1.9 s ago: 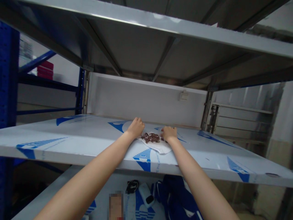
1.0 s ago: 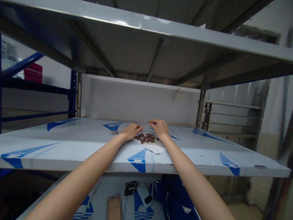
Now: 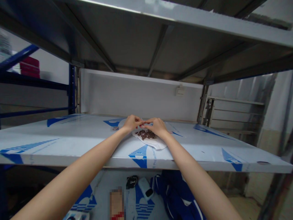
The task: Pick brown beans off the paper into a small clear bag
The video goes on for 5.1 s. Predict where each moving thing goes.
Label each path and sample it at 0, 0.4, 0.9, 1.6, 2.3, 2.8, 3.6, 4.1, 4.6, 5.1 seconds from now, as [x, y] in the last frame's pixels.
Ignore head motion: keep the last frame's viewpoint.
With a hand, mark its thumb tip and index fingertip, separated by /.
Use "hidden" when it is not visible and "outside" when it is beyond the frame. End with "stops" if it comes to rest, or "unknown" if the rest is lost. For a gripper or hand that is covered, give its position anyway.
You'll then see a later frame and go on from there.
left hand: [144, 121]/[144, 125] [145, 119]/[143, 124] [146, 123]/[142, 128] [148, 125]/[147, 114] [146, 129]/[147, 118] [146, 131]/[146, 122] [148, 131]/[147, 119] [146, 129]/[146, 118] [148, 131]/[147, 119] [147, 130]/[145, 117]
right hand: [143, 125]/[143, 123] [144, 123]/[142, 123] [150, 121]/[149, 122] [150, 120]/[149, 121] [154, 133]/[155, 132] [154, 130]/[154, 130] [147, 125]/[146, 122] [155, 132]/[156, 131] [150, 125]/[149, 123] [153, 127]/[152, 125]

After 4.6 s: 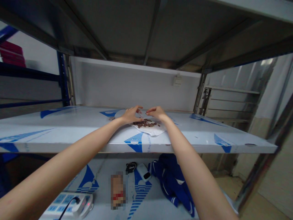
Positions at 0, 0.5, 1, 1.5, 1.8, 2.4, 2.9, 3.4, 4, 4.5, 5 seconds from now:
left hand: [144, 120]/[143, 109] [143, 118]/[141, 107] [142, 119]/[141, 108] [143, 119]/[142, 108] [142, 119]/[140, 108] [142, 119]/[141, 108] [142, 119]/[141, 109] [143, 119]/[142, 106] [138, 106]/[139, 106] [137, 104]/[137, 106] [136, 103]/[137, 106]
right hand: [146, 114]/[145, 113] [149, 116]/[148, 115] [148, 122]/[149, 122] [145, 111]/[146, 113] [144, 122]/[145, 122] [145, 112]/[146, 113] [145, 117]/[146, 117] [141, 114]/[141, 115] [143, 111]/[143, 112] [147, 104]/[146, 105] [146, 104]/[147, 103]

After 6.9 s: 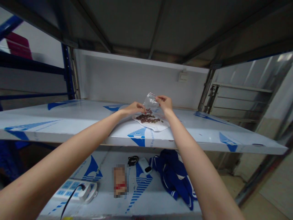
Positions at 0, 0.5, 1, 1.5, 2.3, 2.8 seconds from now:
left hand: [146, 112]/[148, 112] [148, 112]/[148, 114] [149, 115]/[150, 114] [149, 111]/[149, 114] [144, 101]/[145, 103] [134, 105]/[130, 107]

